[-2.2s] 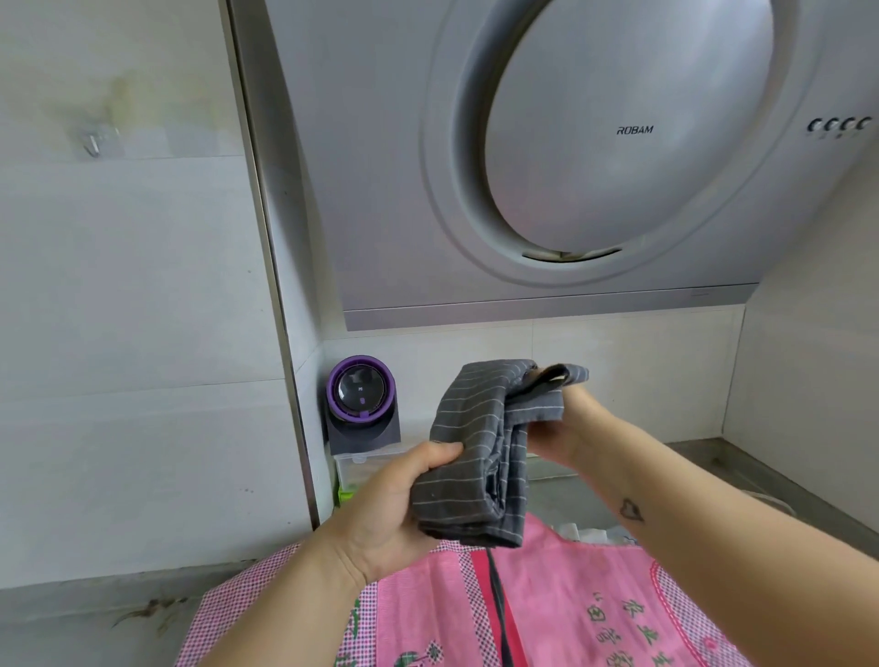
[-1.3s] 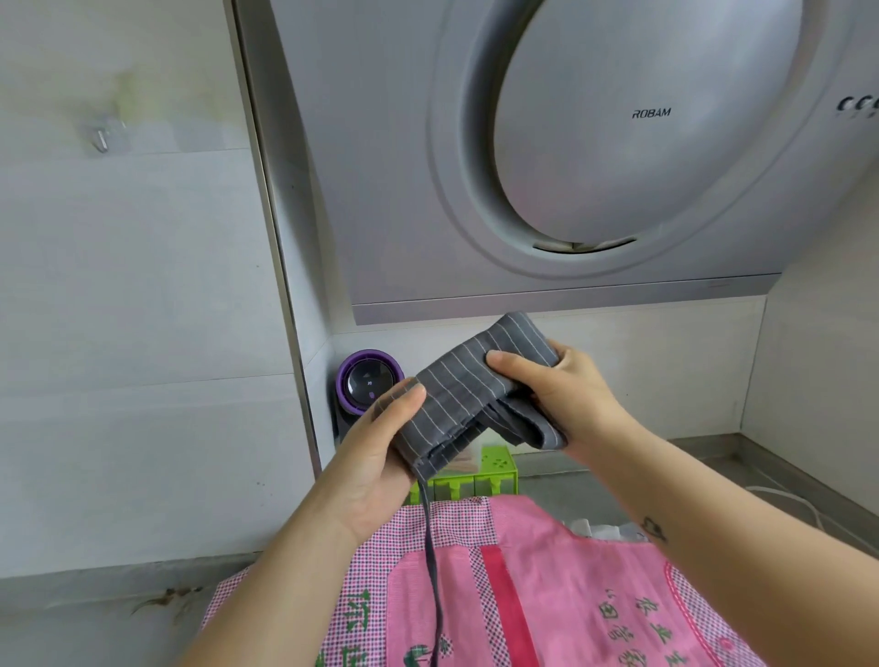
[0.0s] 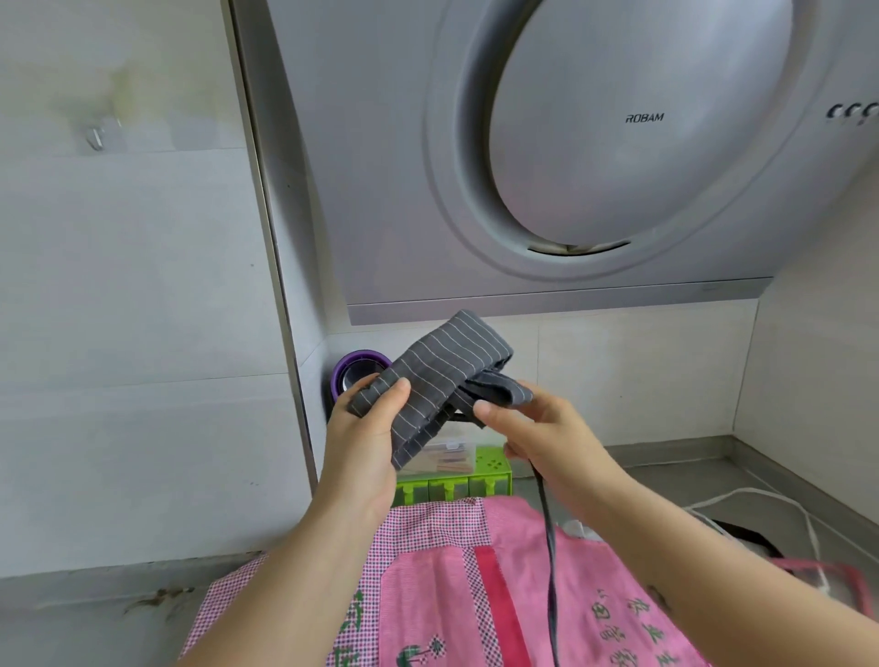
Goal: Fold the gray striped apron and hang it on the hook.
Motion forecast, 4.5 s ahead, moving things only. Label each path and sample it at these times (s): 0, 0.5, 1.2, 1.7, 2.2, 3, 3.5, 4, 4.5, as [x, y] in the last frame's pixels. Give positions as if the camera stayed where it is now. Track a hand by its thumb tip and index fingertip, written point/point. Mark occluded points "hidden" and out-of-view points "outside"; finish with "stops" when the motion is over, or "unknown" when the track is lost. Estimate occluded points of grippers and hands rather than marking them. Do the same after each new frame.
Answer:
gray striped apron: [433, 381] [435, 368] [426, 391] [495, 470] [420, 375] [447, 408] [452, 400] [453, 418] [468, 416]
left hand: [409, 382]/[396, 369] [407, 375]/[401, 361] [410, 385]/[384, 362] [437, 463]/[444, 399] [390, 380]/[388, 361] [429, 409]/[413, 384] [437, 408]/[421, 379] [445, 432]/[427, 398] [461, 438]/[446, 400]
right hand: [473, 405]/[466, 391] [445, 433]/[446, 438] [458, 404]/[448, 433] [478, 384]/[503, 409] [452, 430]/[459, 488] [479, 392]/[504, 422] [471, 388]/[506, 407] [479, 392]/[478, 397] [466, 383]/[479, 382]

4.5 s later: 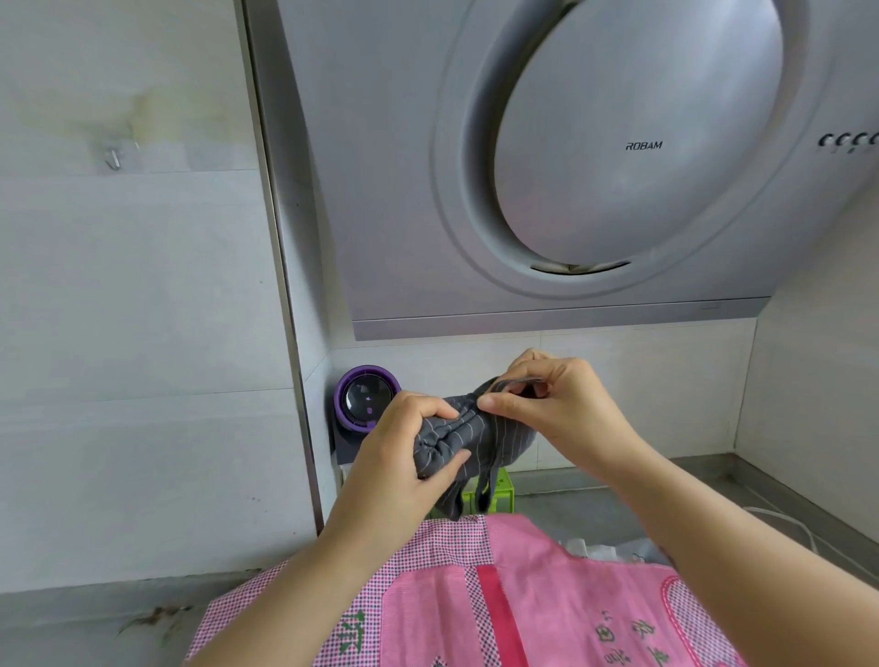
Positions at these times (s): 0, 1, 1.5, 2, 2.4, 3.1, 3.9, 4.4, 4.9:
gray striped apron: [475, 435] [454, 399] [473, 405] [443, 397] [467, 410] [445, 430] [439, 394] [462, 407] [556, 415]
left hand: [468, 456]/[455, 418] [483, 461]/[487, 466] [461, 418]/[428, 371] [465, 419]/[463, 391] [496, 422]/[475, 393] [467, 445]/[465, 423] [467, 413]/[414, 353] [467, 433]/[440, 368] [552, 444]/[475, 347]
right hand: [474, 402]/[486, 401] [468, 389]/[464, 395] [487, 396]/[495, 401] [532, 392]/[511, 395] [476, 396]/[482, 383] [467, 412]/[466, 421] [459, 407]/[473, 400] [515, 429]/[512, 414] [535, 393]/[509, 382]

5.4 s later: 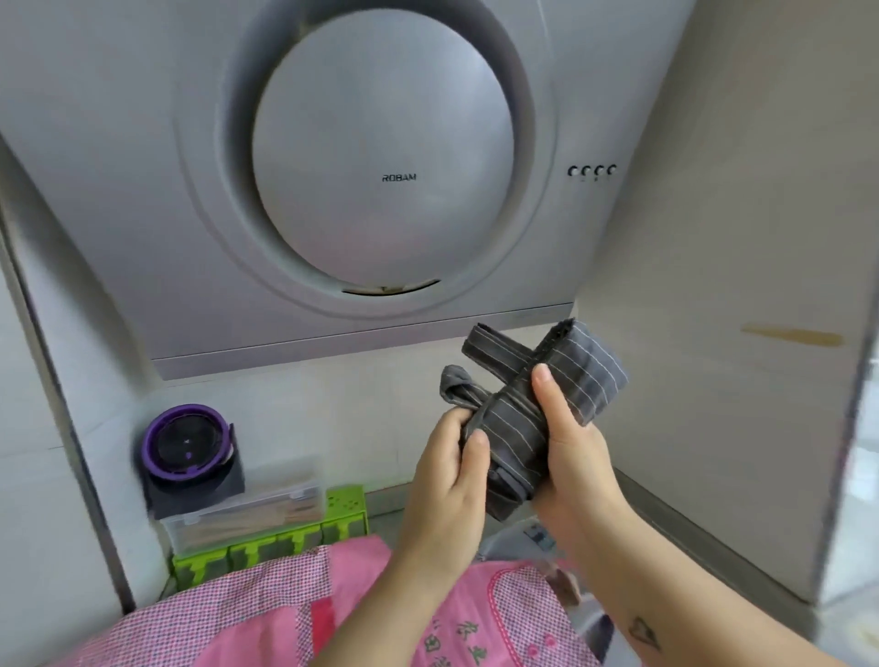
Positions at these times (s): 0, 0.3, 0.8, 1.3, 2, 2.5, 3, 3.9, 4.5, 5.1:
gray striped apron: [533, 415] [663, 415] [796, 408] [790, 420] [764, 396] [778, 385] [786, 366] [789, 390] [841, 364] outside
left hand: [483, 426]/[509, 414] [703, 447]/[656, 386] [828, 457]/[822, 369] [823, 347]/[850, 320] outside [820, 343]/[878, 333] [813, 294]/outside [838, 295]/[834, 276] outside outside
right hand: [528, 371]/[508, 382] [721, 366]/[671, 383] outside/[842, 360] outside/[829, 360] [871, 306]/outside outside outside outside outside outside

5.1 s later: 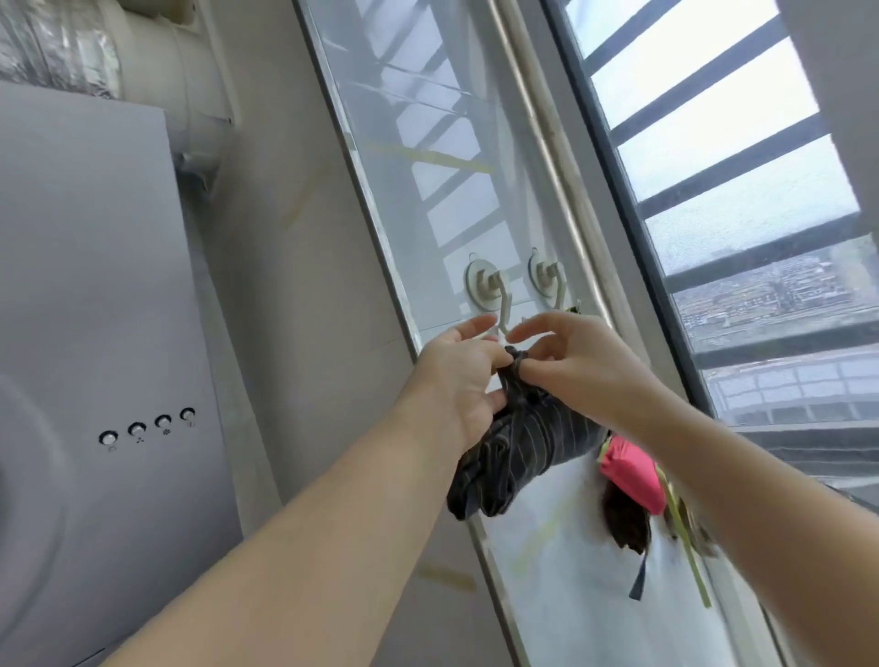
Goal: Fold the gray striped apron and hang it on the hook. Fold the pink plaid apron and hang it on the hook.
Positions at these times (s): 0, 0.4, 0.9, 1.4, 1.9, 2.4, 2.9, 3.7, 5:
gray striped apron: [525, 443] [597, 369] [608, 353] [602, 350] [582, 385] [601, 340] [601, 340] hidden hidden
left hand: [505, 365]/[506, 320] [562, 300]/[573, 261] [585, 282]/[592, 255] [572, 293]/[575, 270] [583, 331]/[579, 308] [524, 391]/[535, 344] outside unknown
right hand: [517, 365]/[502, 342] [580, 300]/[569, 274] [611, 291]/[597, 272] [565, 288]/[575, 285] [585, 322]/[571, 321] [552, 364]/[533, 353] outside unknown

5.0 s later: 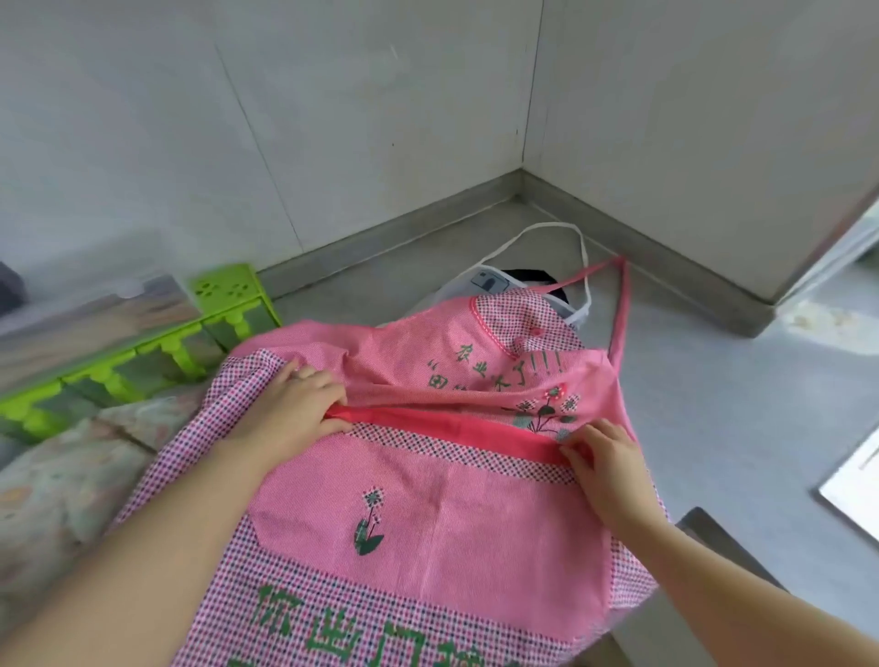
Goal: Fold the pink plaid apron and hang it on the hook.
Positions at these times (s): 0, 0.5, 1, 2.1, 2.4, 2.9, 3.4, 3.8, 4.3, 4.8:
pink plaid apron: [433, 502] [397, 491] hidden hidden hidden hidden hidden hidden hidden hidden
left hand: [356, 421]/[346, 410] [265, 381]/[240, 366] unknown
right hand: [567, 455]/[561, 449] [551, 361]/[563, 372] outside outside [355, 78]/outside outside outside outside unknown

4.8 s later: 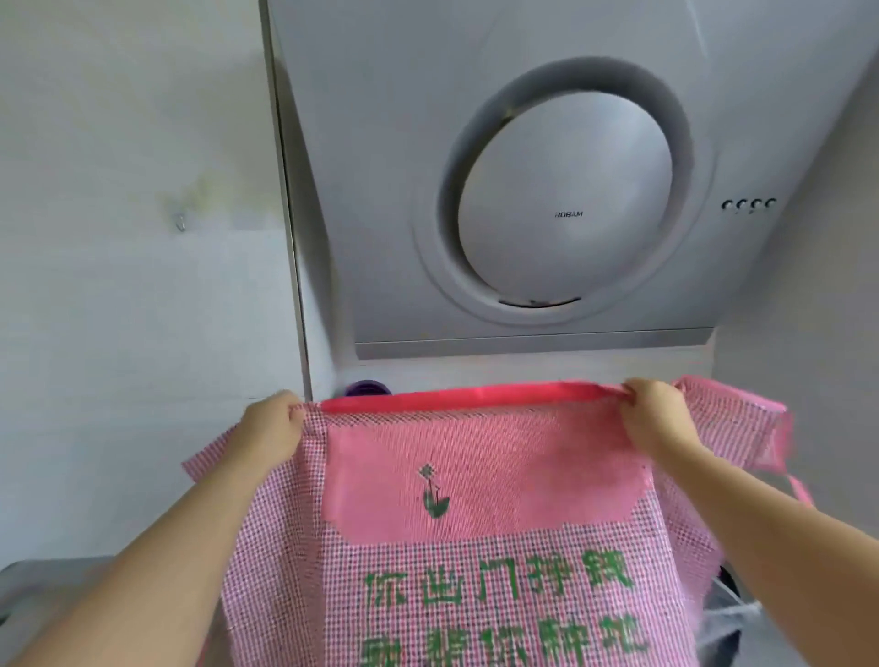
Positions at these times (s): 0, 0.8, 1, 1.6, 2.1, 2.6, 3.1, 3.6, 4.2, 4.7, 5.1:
pink plaid apron: [488, 474] [490, 638] outside outside [462, 666] [455, 661] [439, 662] [438, 651] [450, 662] stops
left hand: [295, 407]/[297, 414] outside outside outside/[229, 665] [302, 596]/[297, 611] [304, 606]/[302, 608] [257, 599]/[253, 604] [235, 605]/[227, 575] [386, 643]/[378, 609] [391, 640]/[378, 603] outside
right hand: [630, 400]/[620, 404] [671, 660]/[649, 636] outside [659, 649]/[669, 660] [581, 585]/[586, 597] [467, 594]/[456, 576] [404, 608]/[382, 604] [405, 597]/[387, 599] [483, 616]/[499, 585] [500, 605]/[514, 567] outside

